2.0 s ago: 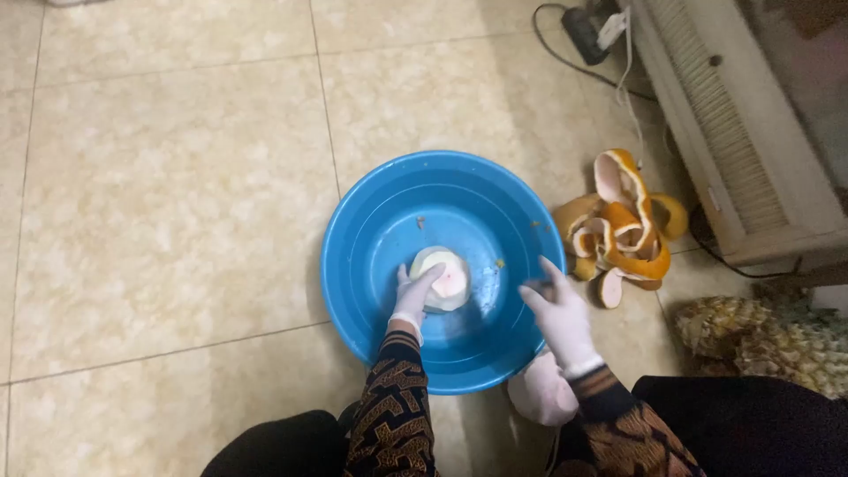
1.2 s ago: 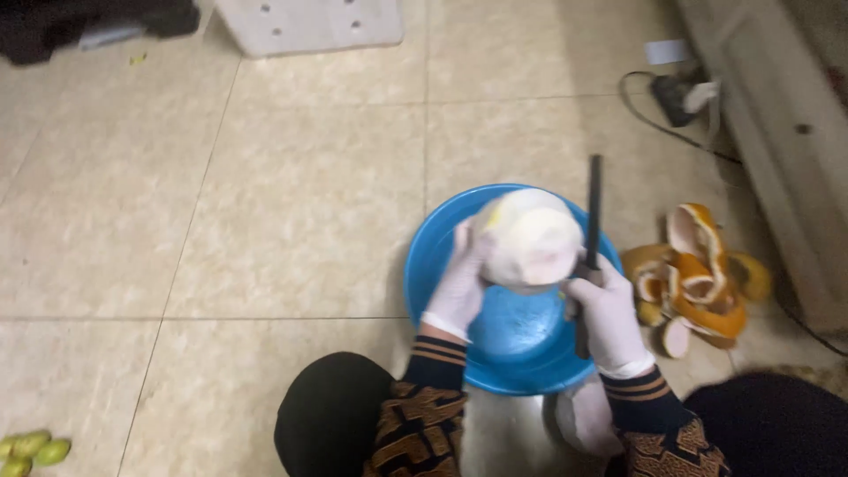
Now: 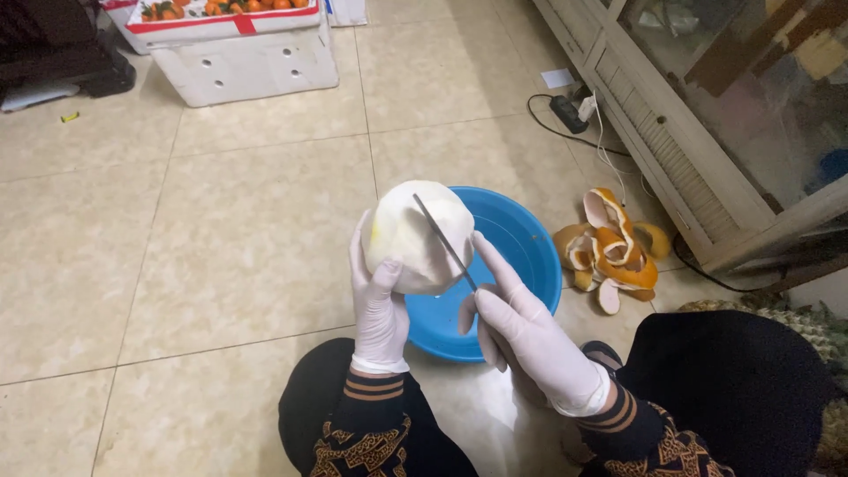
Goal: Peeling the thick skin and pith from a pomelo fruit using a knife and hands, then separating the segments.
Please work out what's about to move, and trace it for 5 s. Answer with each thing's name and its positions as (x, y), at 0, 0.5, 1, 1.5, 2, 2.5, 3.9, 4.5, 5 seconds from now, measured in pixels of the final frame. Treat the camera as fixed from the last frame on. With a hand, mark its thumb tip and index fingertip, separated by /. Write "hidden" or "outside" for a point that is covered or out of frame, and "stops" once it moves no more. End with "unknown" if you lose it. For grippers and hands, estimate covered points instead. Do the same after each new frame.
white peeled pomelo: (419, 236) (416, 235) (471, 244) (473, 255) (437, 237) (417, 232) (362, 363) (366, 365) (369, 365)
knife with wooden handle: (472, 281) (497, 338) (529, 261) (538, 235) (490, 294) (497, 354) (446, 394) (446, 388) (435, 388)
left hand: (397, 262)/(370, 214) (368, 250)/(392, 224) (453, 268)/(421, 224) (445, 265)/(429, 226) (420, 268)/(397, 226) (390, 260)/(381, 222) (330, 370)/(333, 320) (338, 372)/(335, 323) (341, 379)/(335, 329)
right hand: (481, 292)/(475, 236) (513, 355)/(497, 302) (523, 247)/(513, 230) (516, 241)/(529, 172) (501, 294)/(474, 253) (509, 368)/(481, 329) (453, 427)/(411, 361) (456, 409)/(417, 350) (435, 413)/(408, 347)

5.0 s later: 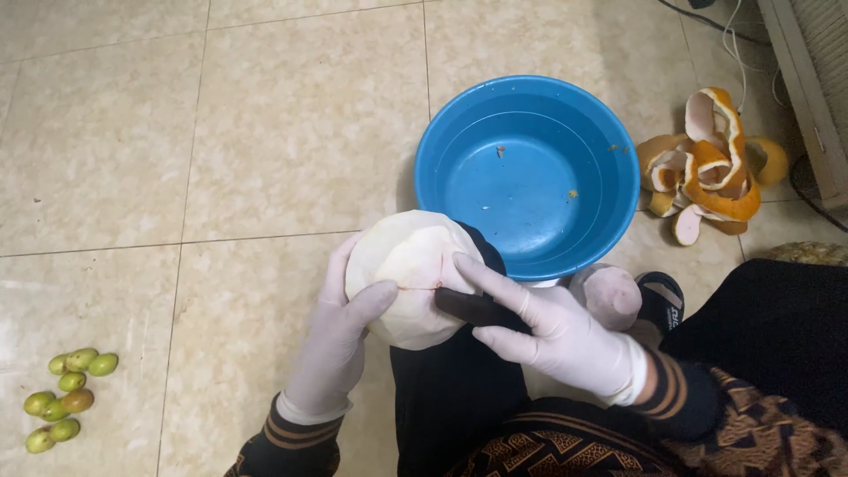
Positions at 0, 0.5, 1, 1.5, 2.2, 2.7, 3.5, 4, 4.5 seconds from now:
knife with wooden handle: (488, 311) (500, 304) (482, 291) (509, 322) (492, 291) (482, 300) (517, 323) (507, 288) (485, 270)
left hand: (383, 292)/(378, 235) (379, 286)/(371, 231) (423, 309)/(350, 236) (397, 299)/(354, 232) (391, 301)/(400, 223) (403, 305)/(396, 222) (426, 328)/(333, 273) (379, 288)/(376, 212) (386, 263)/(405, 202)
right hand: (484, 337)/(460, 264) (491, 303)/(459, 244) (477, 317)/(457, 241) (492, 282)/(447, 239) (510, 331)/(443, 249) (484, 332)/(446, 262) (498, 279)/(448, 254) (521, 316)/(473, 230) (500, 308)/(445, 238)

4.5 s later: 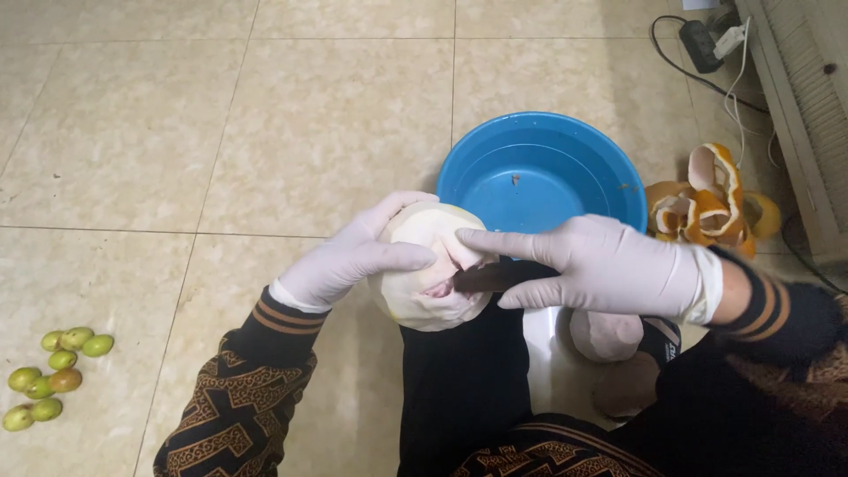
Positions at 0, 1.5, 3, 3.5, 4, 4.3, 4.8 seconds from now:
white peeled pomelo: (432, 265) (428, 268) (516, 226) (509, 234) (488, 224) stops
pink peeled pomelo: (606, 333) (606, 333) (606, 333) (606, 333) (606, 333) (608, 334) (625, 356)
knife with wooden handle: (506, 276) (478, 265) hidden outside (736, 415) (661, 417) (667, 402)
left hand: (420, 258)/(438, 207) (433, 221)/(450, 203) (506, 198)/(516, 196) (511, 213)/(504, 200) (580, 342)/(593, 347) (597, 319)/(555, 318) (617, 335)/(584, 334)
right hand: (517, 312)/(471, 244) (487, 283)/(450, 246) unknown

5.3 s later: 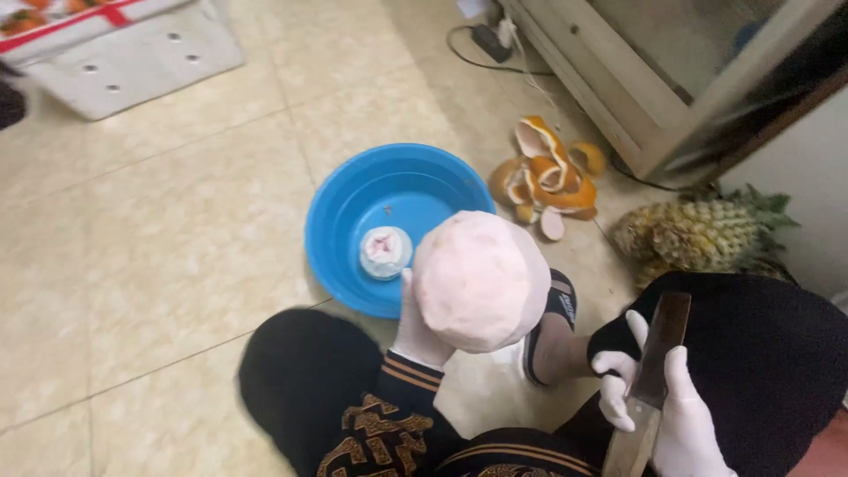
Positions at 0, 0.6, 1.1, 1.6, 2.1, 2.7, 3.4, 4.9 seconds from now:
pink peeled pomelo: (481, 281) (295, 331) (296, 321) (267, 336) (256, 352) (290, 343) (297, 342) (299, 350)
knife with wooden handle: (649, 391) (371, 403) (357, 365) (364, 365) (361, 355) (375, 367) (369, 373) (393, 348)
left hand: (424, 269)/(458, 252) (268, 361)/(240, 291) (277, 348)/(240, 294) (223, 362)/(221, 320) (239, 378)/(187, 331) (298, 374)/(233, 338) (306, 375)/(237, 343) (287, 385)/(244, 321)
right hand: (683, 344)/(635, 310) (347, 386)/(320, 295) (330, 353)/(320, 277) (380, 380)/(355, 324) (311, 329)/(309, 268) (342, 341)/(311, 285) (338, 336)/(304, 295) (414, 361)/(355, 313)

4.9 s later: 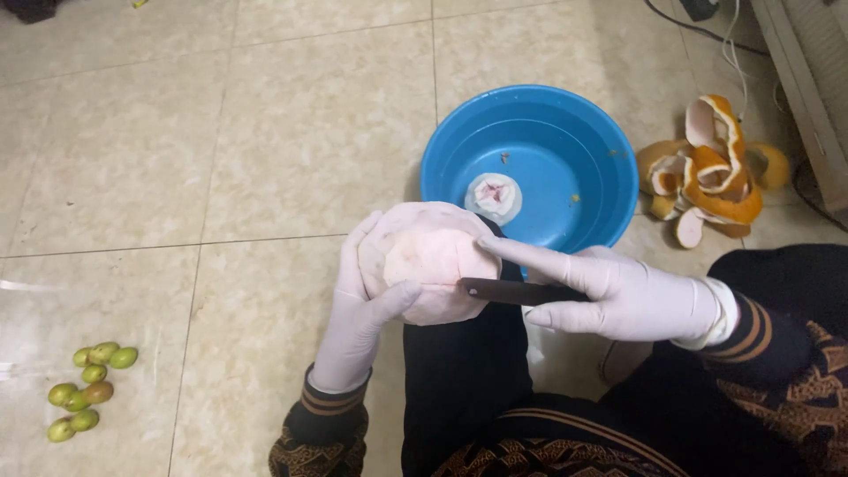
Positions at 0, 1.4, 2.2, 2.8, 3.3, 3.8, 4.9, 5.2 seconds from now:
pink peeled pomelo: (428, 262) (427, 261) (428, 263) (409, 273) (420, 264) (414, 259) (418, 259) (407, 258)
knife with wooden handle: (527, 293) (503, 280) (527, 309) (506, 295) (495, 277) (476, 270) (513, 299) (510, 321)
left hand: (414, 291)/(379, 217) (401, 288)/(377, 222) (410, 293)/(372, 227) (369, 284)/(373, 214) (394, 257)/(406, 196) (409, 251)/(398, 186) (390, 261)/(330, 216) (405, 318)/(350, 239)
right hand: (547, 314)/(496, 244) (512, 307)/(474, 229) (516, 258)/(468, 230) (546, 326)/(481, 232) (513, 305)/(446, 236) (481, 290)/(454, 234) (493, 268)/(466, 220) (494, 285)/(451, 250)

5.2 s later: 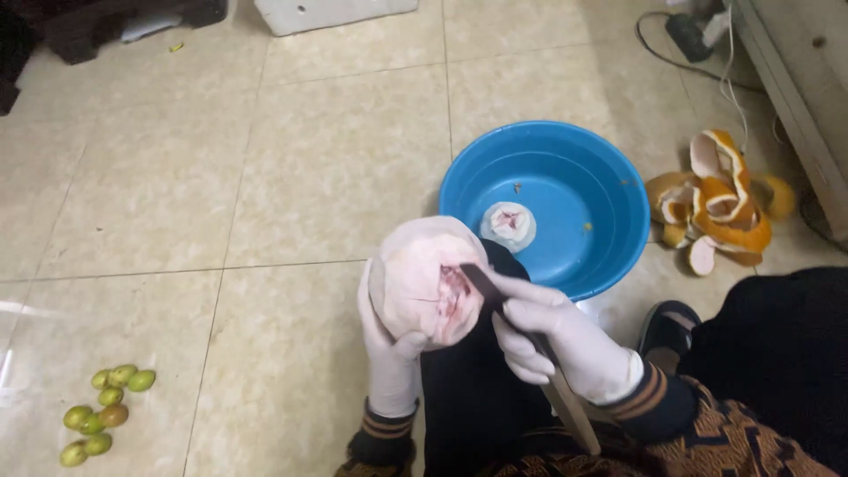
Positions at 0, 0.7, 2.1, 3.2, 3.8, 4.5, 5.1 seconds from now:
pink peeled pomelo: (429, 281) (450, 301) (436, 269) (445, 260) (450, 259) stops
knife with wooden handle: (527, 341) (517, 299) (514, 288) (511, 271) (511, 265) (513, 272) (523, 273)
left hand: (428, 336)/(375, 263) (419, 297)/(438, 248) (420, 283)/(390, 217) (446, 260)/(428, 192) (443, 256)/(419, 193) (455, 264)/(429, 194) (441, 269)/(415, 204)
right hand: (512, 306)/(471, 273) (537, 330)/(476, 267) (518, 321)/(483, 236) (510, 299)/(492, 234) (531, 288)/(492, 234) (509, 296)/(496, 238) (535, 296)/(504, 231)

